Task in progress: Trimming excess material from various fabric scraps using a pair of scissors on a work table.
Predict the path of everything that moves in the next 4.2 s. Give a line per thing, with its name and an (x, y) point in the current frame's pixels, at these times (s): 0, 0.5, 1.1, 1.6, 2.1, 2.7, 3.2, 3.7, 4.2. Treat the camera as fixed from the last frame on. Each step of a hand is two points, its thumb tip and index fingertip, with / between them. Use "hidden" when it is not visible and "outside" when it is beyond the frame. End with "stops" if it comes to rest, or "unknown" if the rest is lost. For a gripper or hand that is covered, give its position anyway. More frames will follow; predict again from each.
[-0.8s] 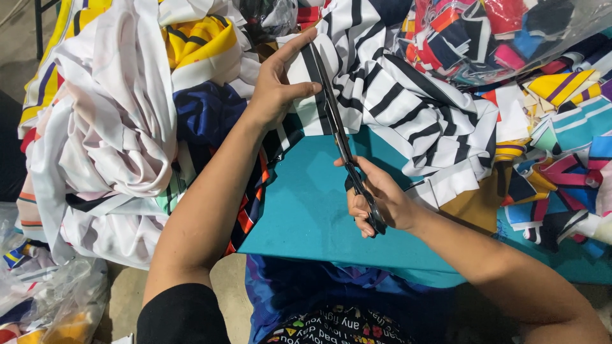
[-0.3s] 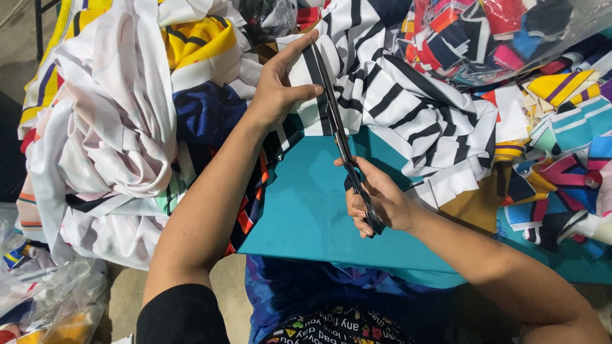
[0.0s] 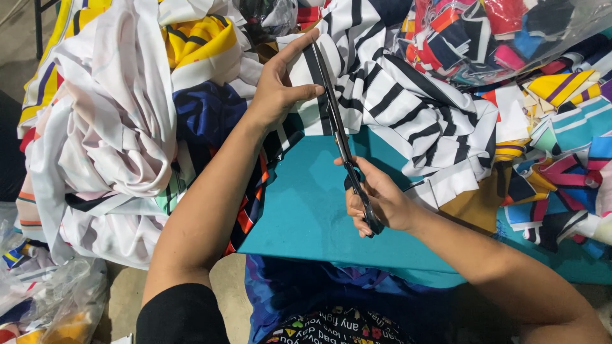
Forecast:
left hand: (320, 91)/(316, 34) (314, 70)/(312, 35) (322, 86)/(316, 33) (327, 90)/(315, 29) (325, 90)/(314, 31) (310, 63)/(308, 33) (311, 69)/(306, 36) (327, 89)/(317, 34) (326, 91)/(316, 34)

